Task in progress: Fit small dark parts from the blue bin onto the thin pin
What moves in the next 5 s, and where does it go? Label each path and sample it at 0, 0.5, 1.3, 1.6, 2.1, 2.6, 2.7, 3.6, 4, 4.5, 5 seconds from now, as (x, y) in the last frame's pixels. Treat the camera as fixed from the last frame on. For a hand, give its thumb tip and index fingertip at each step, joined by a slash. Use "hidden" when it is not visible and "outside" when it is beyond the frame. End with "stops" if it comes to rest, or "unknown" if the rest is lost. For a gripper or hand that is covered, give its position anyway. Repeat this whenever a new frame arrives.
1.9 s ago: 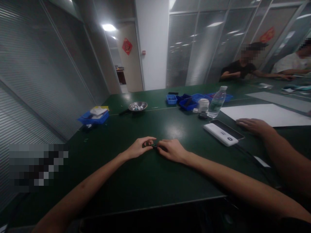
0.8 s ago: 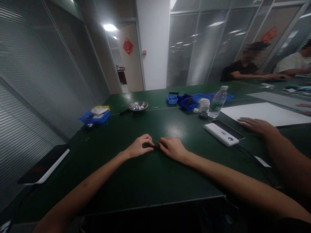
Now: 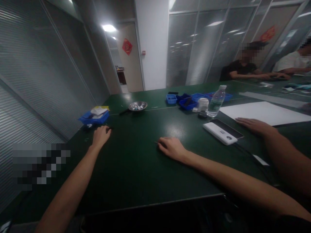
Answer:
left hand: (112, 130)/(110, 129) (102, 131)/(100, 133) (105, 132)/(105, 131) (103, 132)/(103, 130) (102, 127)/(102, 125) (105, 128)/(103, 126) (106, 128)/(104, 126) (109, 129)/(107, 127) stops

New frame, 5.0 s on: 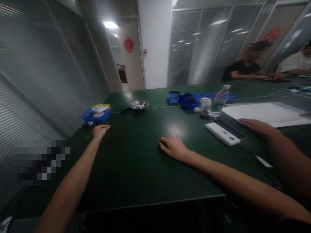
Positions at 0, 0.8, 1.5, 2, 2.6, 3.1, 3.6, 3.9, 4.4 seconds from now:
left hand: (110, 128)/(109, 126) (152, 142)/(154, 139) (152, 144)/(156, 138) (155, 147)/(158, 137) (153, 144)/(156, 136) (154, 146)/(158, 136) (155, 148)/(158, 137) (152, 144)/(156, 135) (153, 145)/(157, 136)

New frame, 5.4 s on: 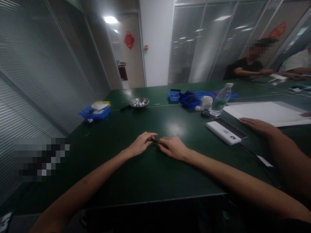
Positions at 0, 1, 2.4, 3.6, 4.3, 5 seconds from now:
small dark part: (152, 140) (131, 127) (111, 124) hidden hidden hidden
left hand: (152, 143)/(157, 135) (132, 130)/(134, 127) (113, 123)/(112, 122) (114, 124)/(113, 123) stops

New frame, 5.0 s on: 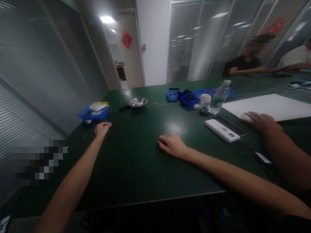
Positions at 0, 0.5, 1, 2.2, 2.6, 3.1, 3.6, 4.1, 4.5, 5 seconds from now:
small dark part: hidden hidden (111, 125) (110, 125) (109, 125) (109, 123) (109, 124) (109, 124) (110, 125) (143, 138)
left hand: (111, 125)/(110, 125) (111, 125)/(110, 124) (111, 126)/(113, 125) (111, 126)/(112, 126) (112, 126)/(111, 125) (111, 126)/(110, 124) (111, 126)/(110, 124) (111, 126)/(111, 126) (112, 126)/(111, 125) (144, 139)/(145, 137)

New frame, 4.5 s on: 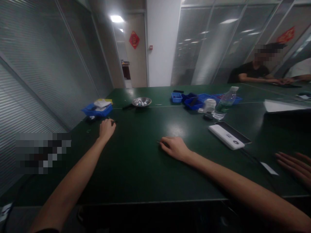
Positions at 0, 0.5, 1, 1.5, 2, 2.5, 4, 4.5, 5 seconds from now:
small dark part: (113, 122) (145, 137) (149, 140) (149, 140) (149, 139) (149, 142) (151, 144) (152, 144) (149, 139)
left hand: (115, 124)/(114, 122) (146, 139)/(148, 137) (150, 143)/(153, 141) (150, 142)/(153, 140) (150, 142)/(153, 140) (151, 146)/(154, 143) (154, 148)/(155, 145) (154, 148)/(156, 145) (152, 142)/(152, 140)

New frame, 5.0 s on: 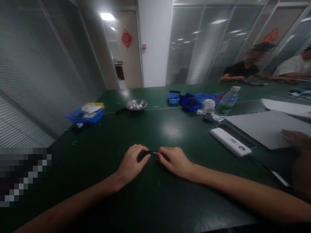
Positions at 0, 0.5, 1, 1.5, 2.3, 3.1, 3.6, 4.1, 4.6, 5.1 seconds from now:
small dark part: (145, 153) (160, 195) (156, 179) (119, 134) (93, 129) (93, 128) hidden hidden hidden hidden
left hand: (150, 157)/(149, 154) (158, 199)/(163, 194) (155, 183)/(159, 179) (122, 136)/(122, 134) (90, 133)/(92, 130) (91, 129)/(89, 129) (94, 130)/(92, 130) (94, 131)/(92, 130) (94, 131)/(93, 130) (91, 131)/(93, 129)

